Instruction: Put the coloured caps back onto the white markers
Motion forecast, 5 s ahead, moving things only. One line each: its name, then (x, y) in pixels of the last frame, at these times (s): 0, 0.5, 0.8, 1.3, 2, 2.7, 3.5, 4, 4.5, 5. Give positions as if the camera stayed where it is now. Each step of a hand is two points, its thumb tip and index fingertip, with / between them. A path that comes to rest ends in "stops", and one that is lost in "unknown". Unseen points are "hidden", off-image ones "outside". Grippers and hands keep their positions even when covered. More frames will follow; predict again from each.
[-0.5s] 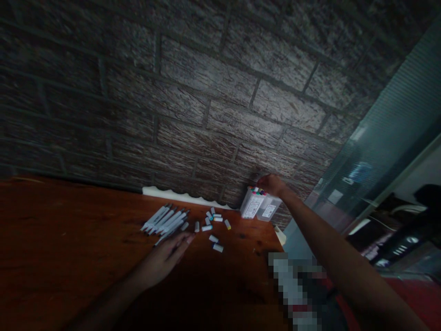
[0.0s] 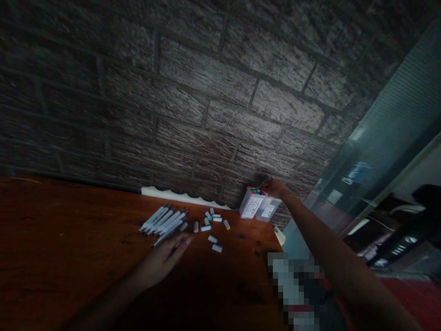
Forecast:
white double-ended marker: hidden hidden hidden hidden hidden (173, 217) (174, 228) (177, 232) (179, 235) (179, 236)
left hand: (191, 243)/(195, 242) (191, 243)/(196, 243) (191, 242)/(196, 242) (191, 242)/(195, 243) (170, 233)/(169, 229) (171, 224)/(169, 228) (175, 234)/(183, 223) (177, 237)/(182, 225) (177, 242)/(187, 226) (178, 244)/(180, 233)
right hand: (262, 189)/(262, 191) (259, 190)/(261, 193) (260, 188)/(259, 193) (264, 185)/(262, 187) (239, 229)/(240, 243) (233, 233)/(230, 245) (220, 244)/(217, 247) (214, 252)/(212, 249) (217, 252)/(216, 249) (218, 257)/(218, 252)

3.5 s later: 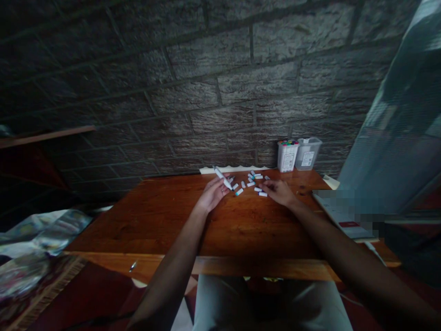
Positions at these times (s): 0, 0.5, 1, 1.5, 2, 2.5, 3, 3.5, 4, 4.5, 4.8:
white double-ended marker: (223, 178) (226, 180) (228, 182) (228, 182) (225, 180) (225, 181) (226, 181) (236, 194) (238, 197) stops
white cap with dark blue end: (263, 194) (263, 194) (263, 194) (263, 195) (255, 192) (256, 194) stops
left hand: (225, 181)/(228, 175) (227, 182)/(228, 176) (228, 184)/(231, 176) (228, 186)/(228, 180) (226, 183)/(228, 179) (225, 183)/(226, 179) (226, 184)/(229, 177) (235, 200)/(237, 193) (237, 206)/(238, 200) (237, 207)/(239, 202) (237, 203)/(240, 197)
right hand: (260, 186)/(260, 191) (259, 194)/(258, 194) (262, 195)/(261, 194) (263, 198)/(263, 196) (255, 195)/(253, 192) (255, 197)/(255, 194) stops

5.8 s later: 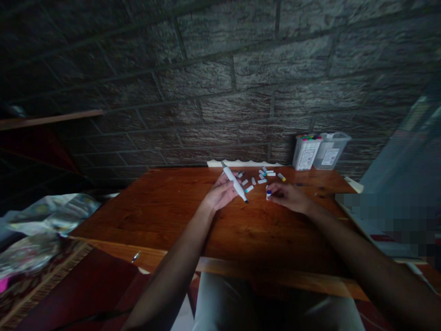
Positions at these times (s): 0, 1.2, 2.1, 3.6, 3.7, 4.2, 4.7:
white double-ended marker: (234, 182) (233, 176) (233, 176) (229, 173) (228, 172) (230, 174) (233, 176)
left hand: (235, 183)/(234, 176) (232, 177)/(232, 167) (232, 176)/(232, 165) (228, 174)/(229, 165) (228, 174)/(229, 165) (229, 174)/(230, 166) (233, 179)/(233, 166)
right hand: (269, 198)/(267, 194) (270, 200)/(266, 198) (270, 199)/(268, 198) (251, 184)/(251, 183) (256, 182)/(255, 181) (276, 181)/(276, 174) (278, 190)/(279, 185)

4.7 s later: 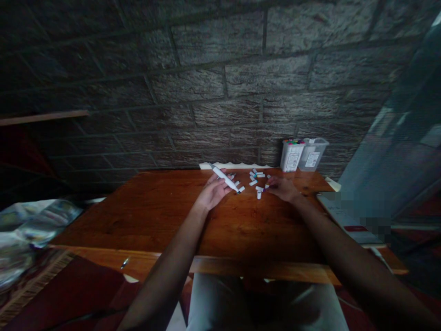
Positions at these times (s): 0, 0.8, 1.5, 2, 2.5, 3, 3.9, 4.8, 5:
white double-ended marker: (225, 178) (227, 183) (227, 184) (238, 210) (238, 210) (235, 186) (242, 198) (251, 184) (252, 182)
white marker cap: hidden (261, 181) (254, 190) (260, 182) (261, 180) (248, 206) (249, 207) (235, 182) (234, 183)
left hand: (225, 181)/(225, 169) (227, 181)/(227, 175) (228, 183)/(228, 177) (236, 216)/(243, 208) (236, 217)/(242, 209) (235, 188)/(239, 182) (245, 192)/(245, 194) (233, 182)/(233, 177) (232, 182)/(232, 177)
right hand: (267, 191)/(268, 186) (260, 188)/(259, 179) (254, 197)/(253, 192) (258, 186)/(254, 182) (258, 184)/(255, 180) (250, 210)/(245, 205) (252, 192)/(244, 184) (262, 184)/(256, 175) (263, 183)/(257, 175)

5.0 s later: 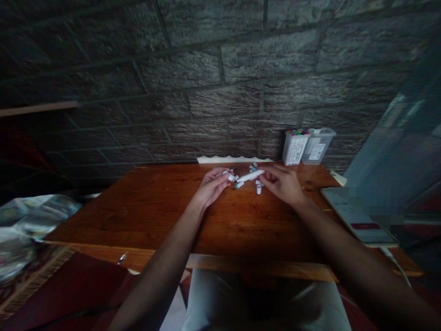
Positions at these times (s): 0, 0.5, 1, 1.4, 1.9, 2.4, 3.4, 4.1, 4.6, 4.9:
white double-ended marker: (251, 176) (250, 173) (266, 163) (265, 168) (267, 166) (270, 166) (259, 179) (272, 170) (266, 170) (262, 173)
left hand: (229, 177)/(229, 171) (224, 170)/(224, 166) (229, 173)/(228, 172) (233, 175)/(235, 174) stops
right hand: (262, 177)/(257, 169) (257, 182)/(254, 175) (267, 165)/(260, 158) (259, 170)/(254, 169) (259, 169)/(263, 180) (264, 164)/(264, 160) (252, 183)/(246, 177) (260, 172)/(260, 166) (258, 173)/(255, 168) (256, 174)/(253, 169)

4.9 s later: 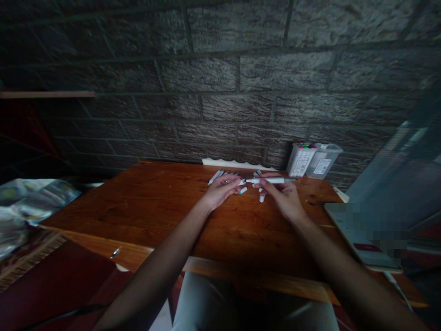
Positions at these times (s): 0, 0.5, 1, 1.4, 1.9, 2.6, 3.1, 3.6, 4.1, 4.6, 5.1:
white double-ended marker: (269, 181) (263, 183) (255, 193) (255, 192) (256, 192) (273, 180) (263, 181) (258, 191) (256, 197) (258, 194) (252, 170)
white marker cap: (242, 182) (251, 192) (251, 207) (252, 208) (252, 207) (251, 201) (250, 202) (250, 204) (251, 209) (249, 206) (243, 182)
left hand: (241, 183)/(241, 180) (249, 199)/(248, 192) (250, 208)/(247, 198) (242, 188)/(236, 186) (249, 208)/(251, 201) (252, 208)/(252, 201) (252, 211)/(250, 203) (251, 213)/(252, 203) (235, 185)/(235, 183) (237, 184)/(237, 189) (244, 186)/(244, 189)
right hand: (263, 182)/(260, 177) (256, 190)/(256, 182) (253, 192)/(251, 188) (254, 196)/(255, 198) (253, 194)/(253, 194) (279, 175)/(277, 170) (258, 190)/(256, 190) (257, 193)/(254, 187) (252, 194)/(252, 195) (254, 191)/(254, 189) (268, 178)/(266, 174)

